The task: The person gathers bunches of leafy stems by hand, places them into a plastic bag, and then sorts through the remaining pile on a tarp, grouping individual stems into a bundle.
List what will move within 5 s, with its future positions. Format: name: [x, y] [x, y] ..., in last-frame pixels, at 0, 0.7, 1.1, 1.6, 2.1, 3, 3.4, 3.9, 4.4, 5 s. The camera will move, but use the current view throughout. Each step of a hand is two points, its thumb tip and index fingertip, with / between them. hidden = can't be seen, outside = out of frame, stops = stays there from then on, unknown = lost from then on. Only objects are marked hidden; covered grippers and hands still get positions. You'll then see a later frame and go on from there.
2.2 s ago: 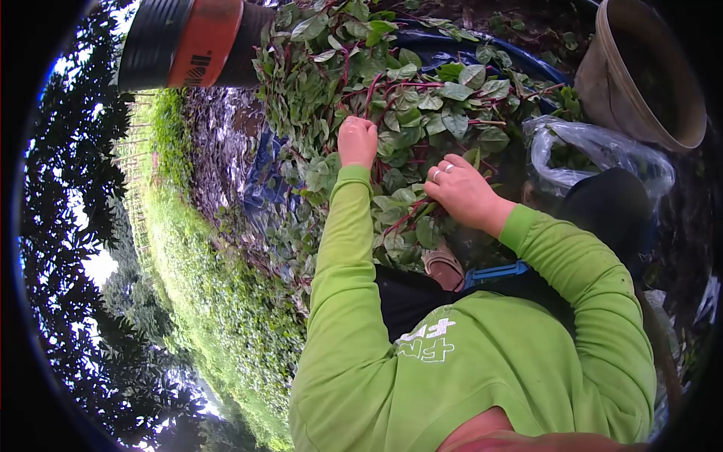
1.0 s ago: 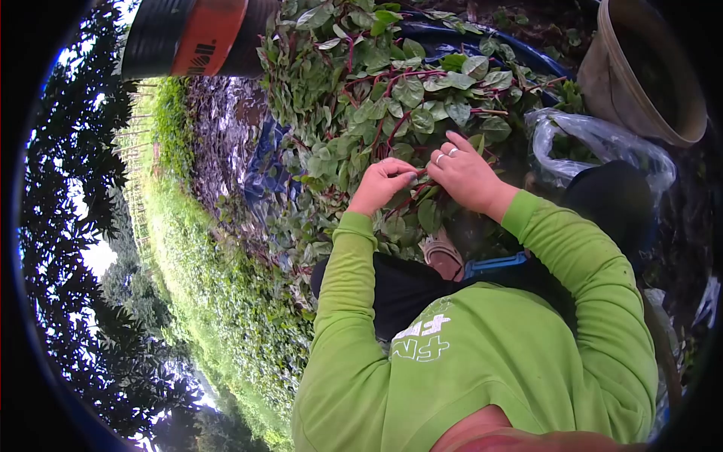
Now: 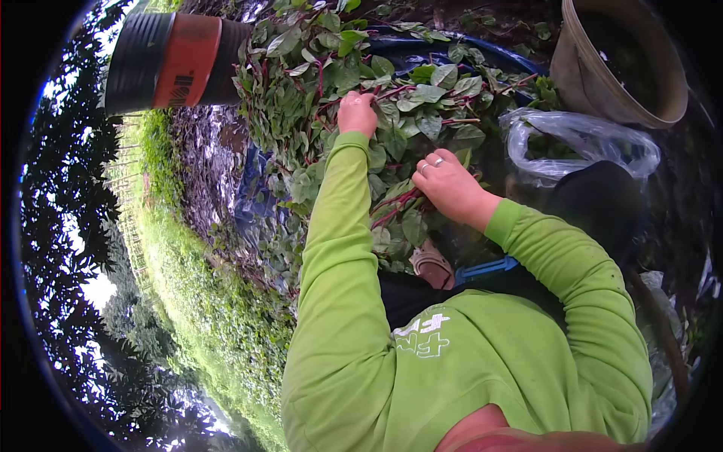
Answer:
bundle of red-stemmed leafy greens: [420, 195] [412, 207] [417, 203] [418, 202] [408, 207] [408, 205] [411, 214] [418, 213] [419, 218] [418, 234]
red leafy stem: [382, 96] [363, 113] [379, 120] [402, 197] hidden hidden hidden hidden hidden hidden
red stem with broad leaves: hidden hidden hidden hidden hidden [342, 151] [344, 153] [356, 170] [394, 209] hidden
left hand: [368, 107]/[369, 96] [356, 125]/[354, 116] [374, 138]/[370, 129] [428, 216]/[417, 186] [415, 215]/[400, 191] [391, 192]/[396, 182] [358, 160]/[351, 156] [351, 161]/[363, 159] [385, 196]/[391, 195] [357, 180]/[351, 180]
right hand: [428, 189]/[425, 183] [425, 197]/[422, 193] [424, 194]/[404, 184] [433, 197]/[417, 179] [425, 205]/[416, 197] [413, 196]/[409, 191] [425, 206]/[416, 201] [429, 204]/[428, 202] [427, 204]/[424, 200] [431, 223]/[422, 221]

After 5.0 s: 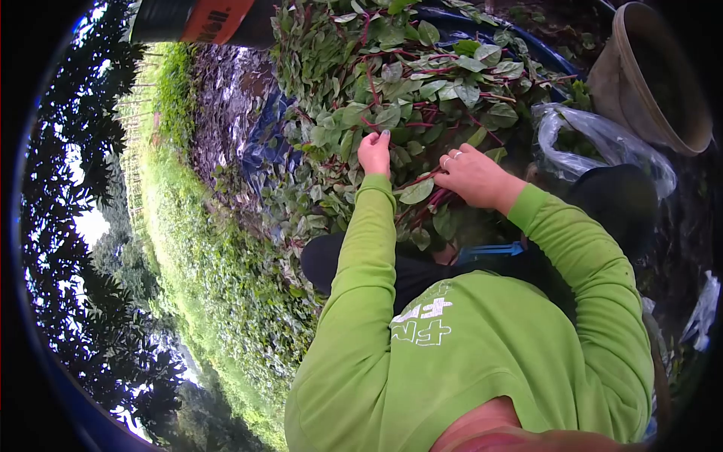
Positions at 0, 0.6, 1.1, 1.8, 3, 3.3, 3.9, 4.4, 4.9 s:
bundle of red-stemmed leafy greens: [441, 192] [445, 179] [444, 177] [444, 189] [443, 178] [450, 175] [449, 178] [444, 186] [445, 197]
red leafy stem: [374, 129] [425, 157] hidden hidden hidden hidden hidden hidden hidden
red leafy stem: [372, 86] [372, 86] [372, 90] [396, 121] [422, 108] [432, 128] hidden hidden hidden
pale green leafy stem: hidden hidden hidden hidden hidden hidden [393, 137] [386, 140] [391, 112]
left hand: [384, 132]/[377, 132] [430, 142]/[439, 154] [379, 99]/[372, 98] [408, 126]/[406, 121] [434, 111]/[436, 104] [439, 108]/[451, 115] [381, 111]/[384, 100] [407, 159]/[412, 155] [387, 126]/[385, 122]
right hand: [456, 185]/[448, 180] [453, 166]/[446, 157] [458, 169]/[454, 163] [459, 183]/[444, 173] [455, 170]/[451, 164] [459, 163]/[454, 155] [465, 173]/[460, 164] [467, 181]/[455, 170] [460, 187]/[454, 181]

